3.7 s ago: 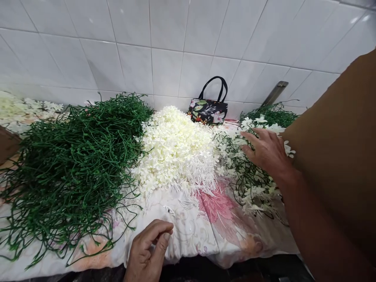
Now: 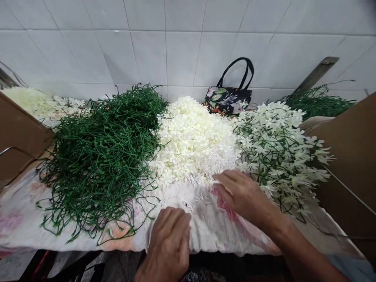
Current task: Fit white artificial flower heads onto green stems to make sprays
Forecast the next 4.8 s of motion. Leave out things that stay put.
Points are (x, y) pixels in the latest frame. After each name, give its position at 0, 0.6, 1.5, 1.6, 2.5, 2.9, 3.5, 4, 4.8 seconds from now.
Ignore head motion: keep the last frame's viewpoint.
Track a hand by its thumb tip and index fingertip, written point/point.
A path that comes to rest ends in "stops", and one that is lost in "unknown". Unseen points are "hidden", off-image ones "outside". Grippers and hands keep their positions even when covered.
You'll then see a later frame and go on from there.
thin green stem: hidden hidden hidden hidden hidden hidden hidden (147, 217) (166, 232)
left hand: (184, 224)/(195, 221) (199, 219)/(206, 212) (180, 217)/(188, 213) (181, 217)/(188, 213) unknown
right hand: (216, 183)/(211, 180) (214, 190)/(209, 195) (174, 126)/(176, 123) (173, 134)/(175, 131) (177, 103)/(179, 104) (177, 128)/(178, 126) (179, 127)/(179, 129) (154, 208)/(157, 214) (168, 250)/(173, 260)

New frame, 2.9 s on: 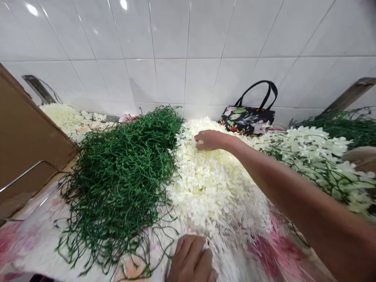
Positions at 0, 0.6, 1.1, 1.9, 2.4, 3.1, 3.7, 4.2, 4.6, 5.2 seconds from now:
thin green stem: hidden hidden (165, 255) outside outside (194, 235) (199, 221) (200, 222) (188, 243) (197, 272)
white artificial flower head: hidden hidden hidden hidden hidden hidden hidden hidden (201, 246) outside
left hand: (204, 260)/(213, 262) outside outside outside outside (202, 246)/(201, 242) (194, 224)/(202, 235) (194, 228)/(201, 235) (202, 252)/(198, 251) outside/(210, 281)
right hand: (197, 148)/(196, 146) (204, 153)/(202, 154) (173, 245)/(175, 253) outside outside (245, 274)/outside (250, 278)/outside (251, 277)/outside (253, 280)/outside outside

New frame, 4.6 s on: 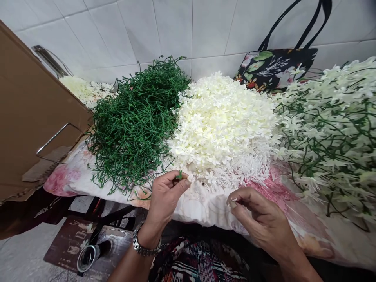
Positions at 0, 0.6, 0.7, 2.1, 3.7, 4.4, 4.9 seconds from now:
thin green stem: (180, 175) (183, 189) (184, 190) (187, 202) (181, 192) (183, 192) (185, 202)
white artificial flower head: (191, 178) (197, 197) (198, 199) (202, 207) (196, 194) (199, 195) (203, 206)
left hand: (190, 181)/(189, 181) (197, 195)/(194, 196) (199, 196)/(195, 199) (199, 203)/(204, 207) (195, 194)/(192, 192) (195, 194)/(193, 193) (199, 203)/(198, 205)
right hand: (233, 202)/(232, 206) (214, 202)/(212, 204) (209, 201)/(208, 205) (211, 204)/(206, 206) unknown

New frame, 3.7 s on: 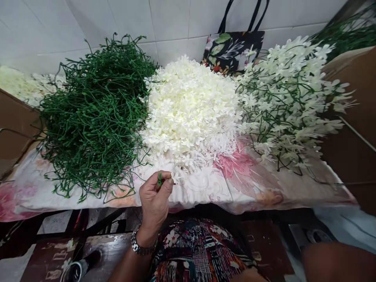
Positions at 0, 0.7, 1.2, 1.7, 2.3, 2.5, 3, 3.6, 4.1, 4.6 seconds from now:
thin green stem: (160, 181) (161, 181) (163, 189) (165, 193) (176, 192) (177, 189) (179, 195) (179, 191) (186, 190) (181, 189)
white artificial flower head: (175, 179) (177, 180) (180, 188) (181, 190) (192, 184) (194, 185) (201, 189) (194, 192) (194, 193) (191, 190)
left hand: (174, 180)/(171, 178) (173, 180)/(172, 180) (176, 186)/(177, 189) (180, 190)/(180, 191) (184, 195)/(191, 186) (182, 192)/(192, 186) (182, 195)/(195, 200) (183, 188)/(194, 192) (175, 194)/(190, 175) (177, 193)/(185, 187)

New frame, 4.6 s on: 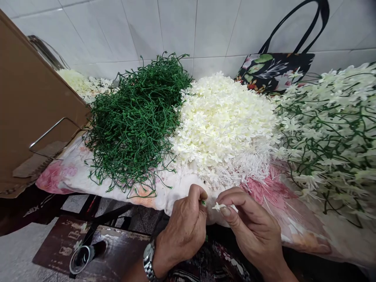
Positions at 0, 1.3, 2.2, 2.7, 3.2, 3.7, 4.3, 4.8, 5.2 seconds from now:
thin green stem: (204, 203) (208, 201) (207, 198) (205, 200) (206, 198) (207, 199) (206, 199) (206, 198) (196, 231)
white artificial flower head: (219, 207) (215, 202) (211, 196) (212, 198) (211, 198) (211, 198) (210, 197) stops
left hand: (199, 206)/(207, 201) (208, 199)/(208, 208) (207, 198)/(208, 207) (209, 198)/(207, 204) (208, 198)/(208, 204) (206, 197)/(207, 204) stops
right hand: (223, 206)/(220, 211) (220, 200)/(219, 205) (216, 195)/(214, 202) (215, 203)/(214, 195) (219, 200)/(214, 200) (218, 198)/(214, 199) (216, 197)/(212, 200) (215, 196)/(211, 201) (216, 198)/(213, 196)

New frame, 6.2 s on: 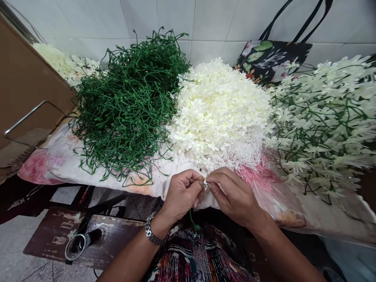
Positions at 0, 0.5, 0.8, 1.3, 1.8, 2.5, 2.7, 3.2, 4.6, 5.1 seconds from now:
thin green stem: (193, 218) (199, 201) (206, 204) (201, 211) (199, 198) (192, 196) (188, 184) (189, 170) (182, 174) (182, 175)
white artificial flower head: (205, 184) (195, 178) (204, 183) (201, 183) (190, 173) (181, 198) (173, 187) (180, 175) (174, 175) (175, 173)
left hand: (206, 182)/(202, 186) (197, 179)/(190, 179) (201, 186)/(199, 189) (200, 183)/(200, 190) (191, 175)/(186, 176) (209, 202)/(204, 204) (194, 186)/(194, 191) (199, 174)/(197, 173) (192, 174)/(189, 178) (192, 175)/(189, 178)
right hand: (213, 184)/(206, 184) (208, 210)/(203, 203) (215, 187)/(212, 184) (207, 181)/(204, 188) (215, 205)/(213, 191) (207, 205)/(194, 204) (219, 176)/(213, 174) (223, 163)/(215, 161) (254, 237)/(239, 229) (225, 180)/(223, 188)

